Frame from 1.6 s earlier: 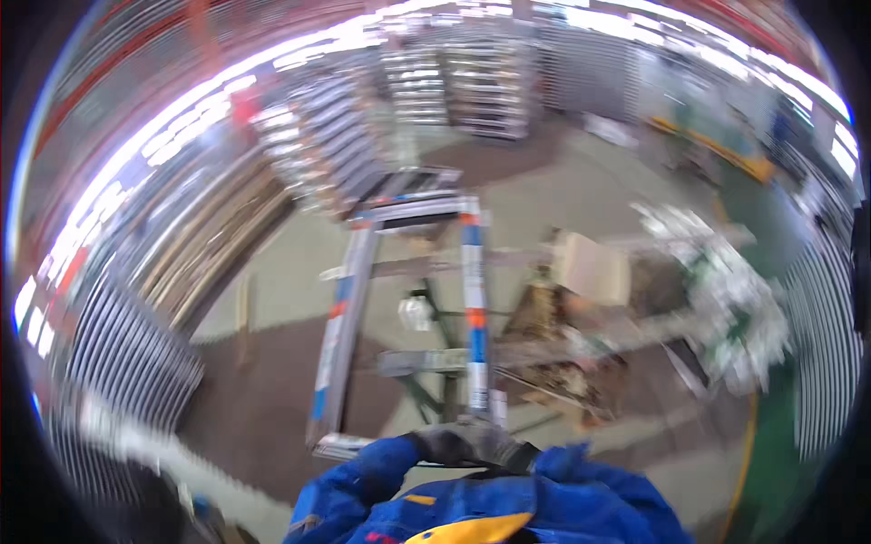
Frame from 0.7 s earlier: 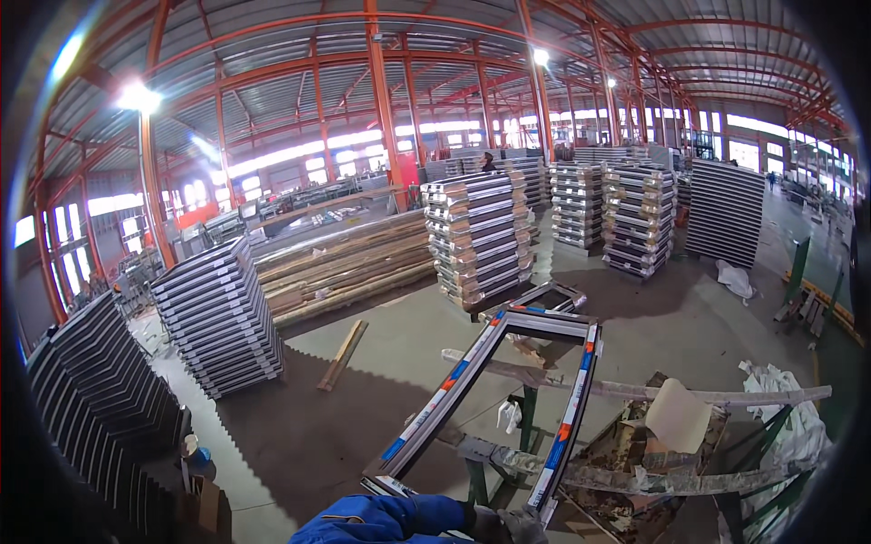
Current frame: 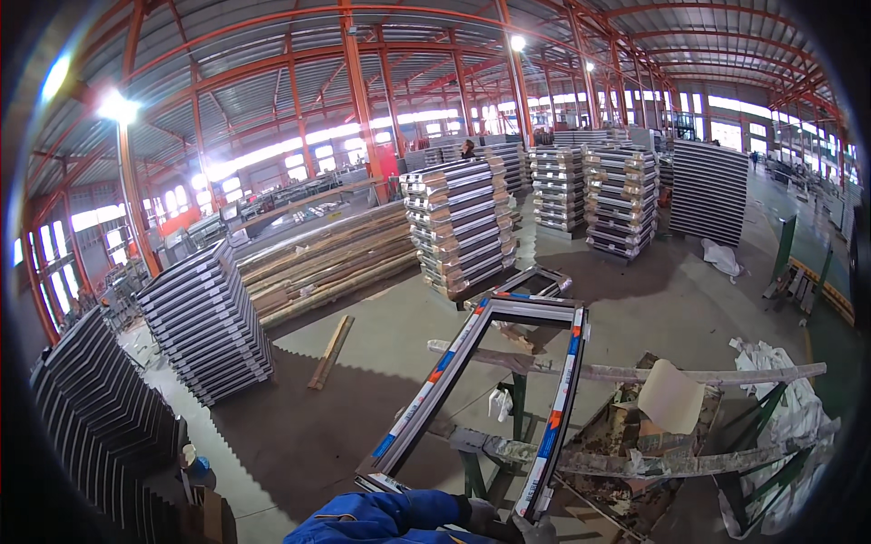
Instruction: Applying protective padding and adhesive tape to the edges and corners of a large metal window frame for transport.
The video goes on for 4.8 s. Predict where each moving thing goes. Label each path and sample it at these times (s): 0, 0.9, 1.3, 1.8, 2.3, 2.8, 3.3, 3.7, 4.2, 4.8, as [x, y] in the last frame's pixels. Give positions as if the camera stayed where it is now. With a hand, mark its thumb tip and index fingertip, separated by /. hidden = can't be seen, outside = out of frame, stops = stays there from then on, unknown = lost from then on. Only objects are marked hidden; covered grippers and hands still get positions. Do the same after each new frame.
printed brown cardboard sheet: [671, 397] [671, 397] [671, 397] [671, 397] [671, 397] [673, 397] [681, 380] [646, 410] [531, 505] [518, 522]
left hand: [492, 533]/[495, 527] [491, 540]/[496, 532] [486, 540]/[492, 525] [484, 541]/[490, 527] outside/[491, 530] [521, 518]/[503, 504] [525, 518]/[509, 497] [523, 501]/[516, 488] [500, 530]/[504, 520] [486, 529]/[491, 523]
right hand: [519, 515]/[535, 512] outside/[527, 543] outside outside [632, 491]/[633, 487] [689, 427]/[688, 428] [692, 403]/[694, 397] [655, 451]/[653, 439] outside [562, 528]/[566, 518]

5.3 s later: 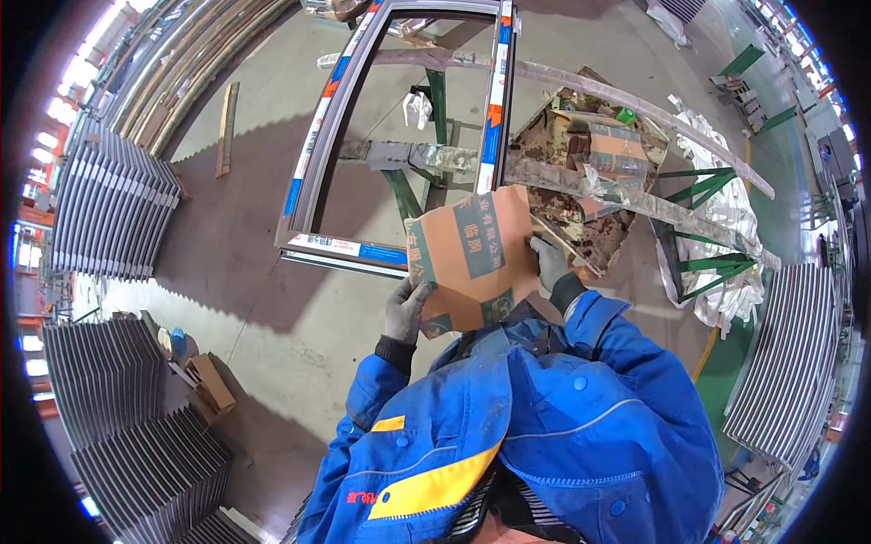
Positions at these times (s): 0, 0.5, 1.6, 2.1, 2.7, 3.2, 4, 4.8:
printed brown cardboard sheet: [472, 260] [490, 255] [474, 255] [481, 233] [478, 251] [481, 249] [491, 224] [492, 212]
left hand: [426, 286]/[427, 275] [481, 275]/[471, 233] [481, 303]/[474, 255] [499, 266]/[482, 223] [484, 228]/[457, 221] [475, 220]/[465, 232] [477, 223]/[467, 240] [486, 224]/[464, 234]
right hand: [533, 240]/[524, 236] [536, 252]/[527, 248] [475, 271]/[467, 246] [479, 229]/[477, 219] [492, 204]/[455, 219] [470, 217]/[445, 230] [548, 130]/[553, 116] [551, 113]/[558, 109]

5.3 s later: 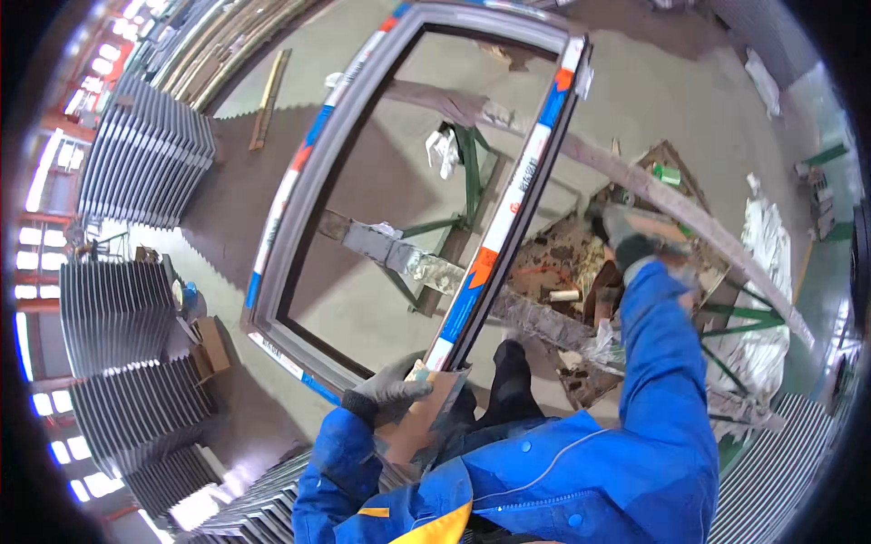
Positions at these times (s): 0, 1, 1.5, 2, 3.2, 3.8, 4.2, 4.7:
small roll of clear tape: [599, 226] [452, 354] [457, 350] [462, 359] [450, 361] [437, 357] [439, 359] [446, 364]
left hand: [434, 386]/[438, 355] [436, 381]/[437, 352] [438, 366]/[435, 359] [439, 362]/[436, 357] [431, 376]/[434, 357] [420, 380]/[417, 376] [424, 384]/[421, 376] [428, 373]/[430, 370]
right hand: [607, 213]/[603, 218] [451, 370]/[453, 340] [458, 365]/[454, 338] [464, 374]/[453, 356] [450, 375]/[440, 356] [439, 371]/[432, 338] [445, 366]/[434, 335] [446, 358]/[431, 334]

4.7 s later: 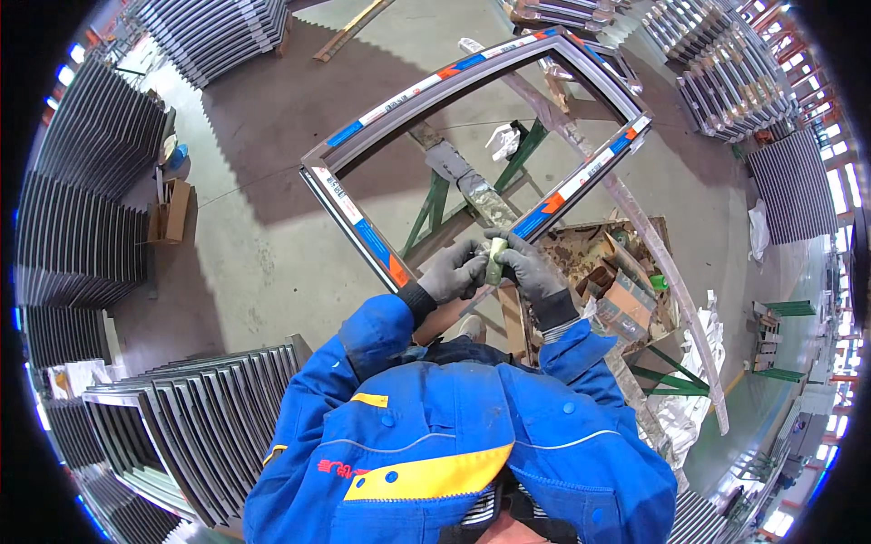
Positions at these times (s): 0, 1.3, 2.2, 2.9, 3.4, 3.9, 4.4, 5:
printed brown cardboard sheet: [449, 313] [458, 303] [474, 298] [484, 296] [477, 296] [479, 297] [482, 292] [460, 293]
small roll of clear tape: [495, 260] [486, 253] [508, 318] [469, 345] [488, 309] [478, 304] [470, 300] hidden
left hand: [485, 258]/[481, 259] [471, 242]/[464, 237] [453, 247]/[450, 247] [449, 257]/[436, 251] [441, 255]/[431, 253] [440, 252]/[434, 249] [448, 244]/[443, 245] [441, 249]/[429, 241]
right hand: [497, 255]/[486, 236] [483, 255]/[489, 243] [499, 309]/[493, 302] [462, 352]/[455, 344] [486, 304]/[477, 306] [478, 295]/[470, 293] [472, 290]/[465, 290] [423, 255]/[414, 244]

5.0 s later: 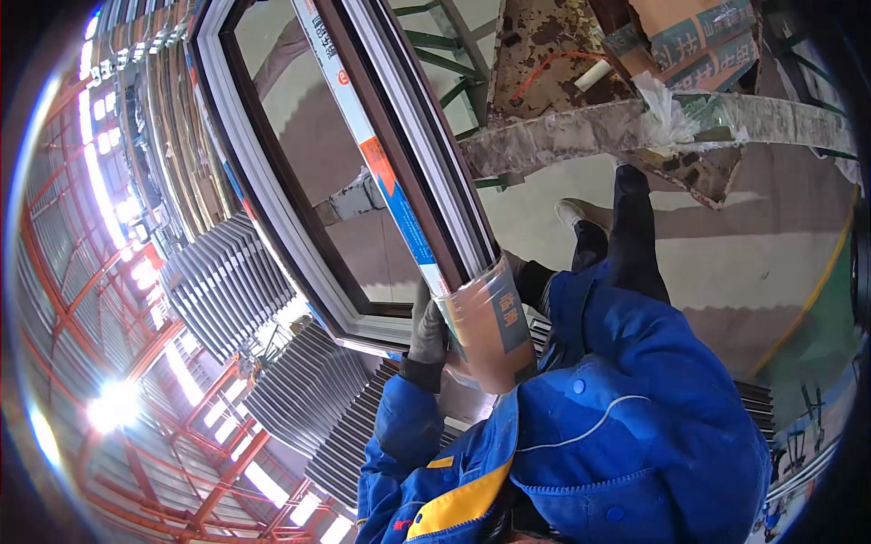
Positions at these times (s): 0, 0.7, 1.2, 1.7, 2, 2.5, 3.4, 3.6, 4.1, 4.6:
printed brown cardboard sheet: [487, 326] [486, 326] [486, 326] [490, 335] [502, 323] [509, 313] [514, 320] [505, 333] [499, 343] [495, 336]
small roll of clear tape: hidden hidden hidden [474, 241] [462, 216] [450, 206] [480, 272] [478, 277] [481, 298] [539, 285]
left hand: [435, 301]/[439, 272] [446, 306]/[461, 270] [459, 295]/[471, 253] [474, 253]/[480, 217] [477, 228]/[471, 220] [468, 208]/[467, 209] [493, 294]/[487, 272] [490, 289]/[483, 263] [475, 292]/[477, 269] [456, 315]/[470, 279]
right hand: [467, 250]/[452, 253] [468, 256]/[451, 265] [516, 224]/[518, 205] [453, 278]/[474, 233] [465, 254]/[480, 217] [470, 248]/[477, 214] [486, 254]/[475, 214] [490, 270]/[477, 243] [491, 323]/[479, 285] [533, 293]/[528, 273]

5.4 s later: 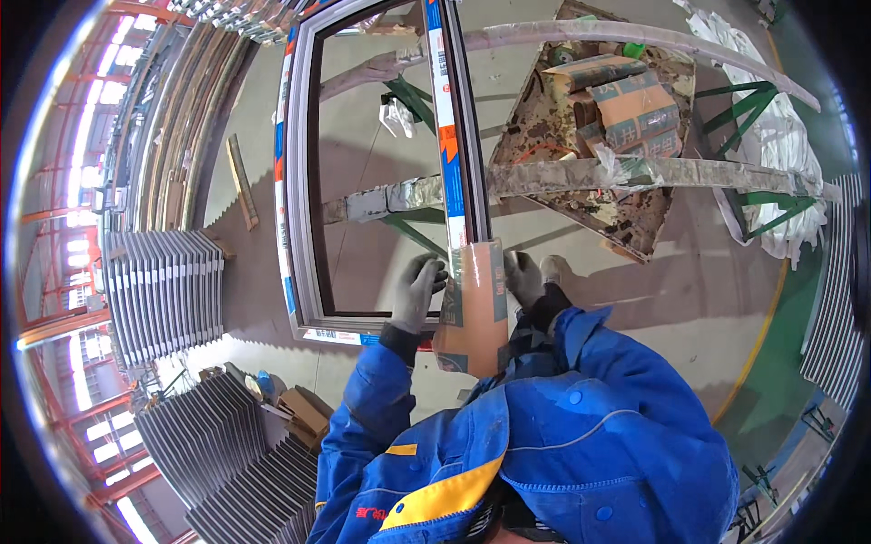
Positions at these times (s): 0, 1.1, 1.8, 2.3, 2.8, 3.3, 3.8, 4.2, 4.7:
small roll of clear tape: [514, 267] [418, 272] [526, 308] [550, 288] [495, 276] [465, 282] [429, 289] [416, 305] [544, 378]
left hand: [436, 261]/[441, 254] [434, 264]/[435, 253] [531, 331]/[532, 282] [517, 325]/[514, 275] [449, 280]/[455, 275] [461, 276]/[465, 272] [434, 306]/[439, 297] [424, 333]/[435, 315] [498, 414]/[520, 381]
right hand: [507, 257]/[508, 258] [538, 274]/[540, 263] [532, 317]/[519, 299] [542, 288]/[553, 268] [489, 278]/[501, 261] [499, 280]/[496, 270] [550, 325]/[557, 312] [486, 337]/[497, 314] [527, 370]/[533, 351]

